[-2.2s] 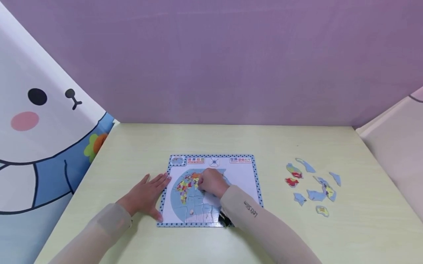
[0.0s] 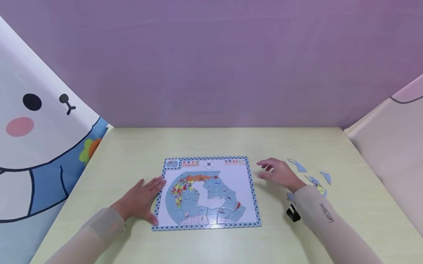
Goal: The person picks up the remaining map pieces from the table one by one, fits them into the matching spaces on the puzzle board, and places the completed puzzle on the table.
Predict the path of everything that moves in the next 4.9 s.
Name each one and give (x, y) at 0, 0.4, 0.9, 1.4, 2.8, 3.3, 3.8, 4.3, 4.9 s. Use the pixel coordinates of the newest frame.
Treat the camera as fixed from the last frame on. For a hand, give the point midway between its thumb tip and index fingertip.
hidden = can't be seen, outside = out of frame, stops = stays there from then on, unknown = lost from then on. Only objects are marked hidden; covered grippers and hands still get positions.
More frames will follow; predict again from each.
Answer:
right hand: (257, 170) (267, 170) (279, 171) (283, 171) (287, 174) stops

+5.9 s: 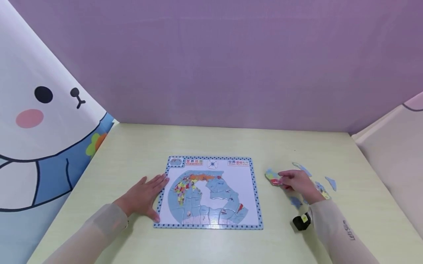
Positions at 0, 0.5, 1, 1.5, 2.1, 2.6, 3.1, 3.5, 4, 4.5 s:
green and red map piece: (274, 177) (264, 180) (259, 178) (251, 179) (244, 178) (238, 178) stops
right hand: (279, 179) (270, 181) (264, 180) (257, 180) (249, 178) (244, 178) (243, 178) stops

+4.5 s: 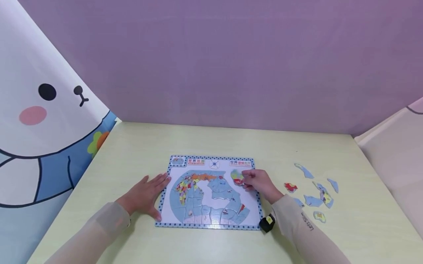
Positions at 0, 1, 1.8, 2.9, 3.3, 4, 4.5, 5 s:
green and red map piece: (237, 178) (235, 178) (233, 178) (231, 178) stops
right hand: (241, 177) (240, 177) (237, 177) (235, 177) (235, 178) stops

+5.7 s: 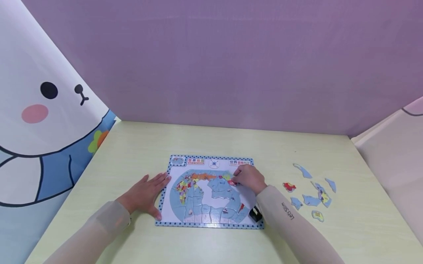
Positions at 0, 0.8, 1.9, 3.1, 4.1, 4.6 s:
right hand: (232, 179) (231, 179) (231, 178) (237, 176) (248, 174) (253, 174)

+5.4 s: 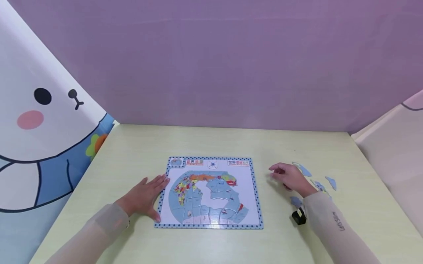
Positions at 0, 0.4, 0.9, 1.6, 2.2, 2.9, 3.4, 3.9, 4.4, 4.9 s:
right hand: (269, 173) (281, 174) (289, 173) (297, 174) (304, 171) stops

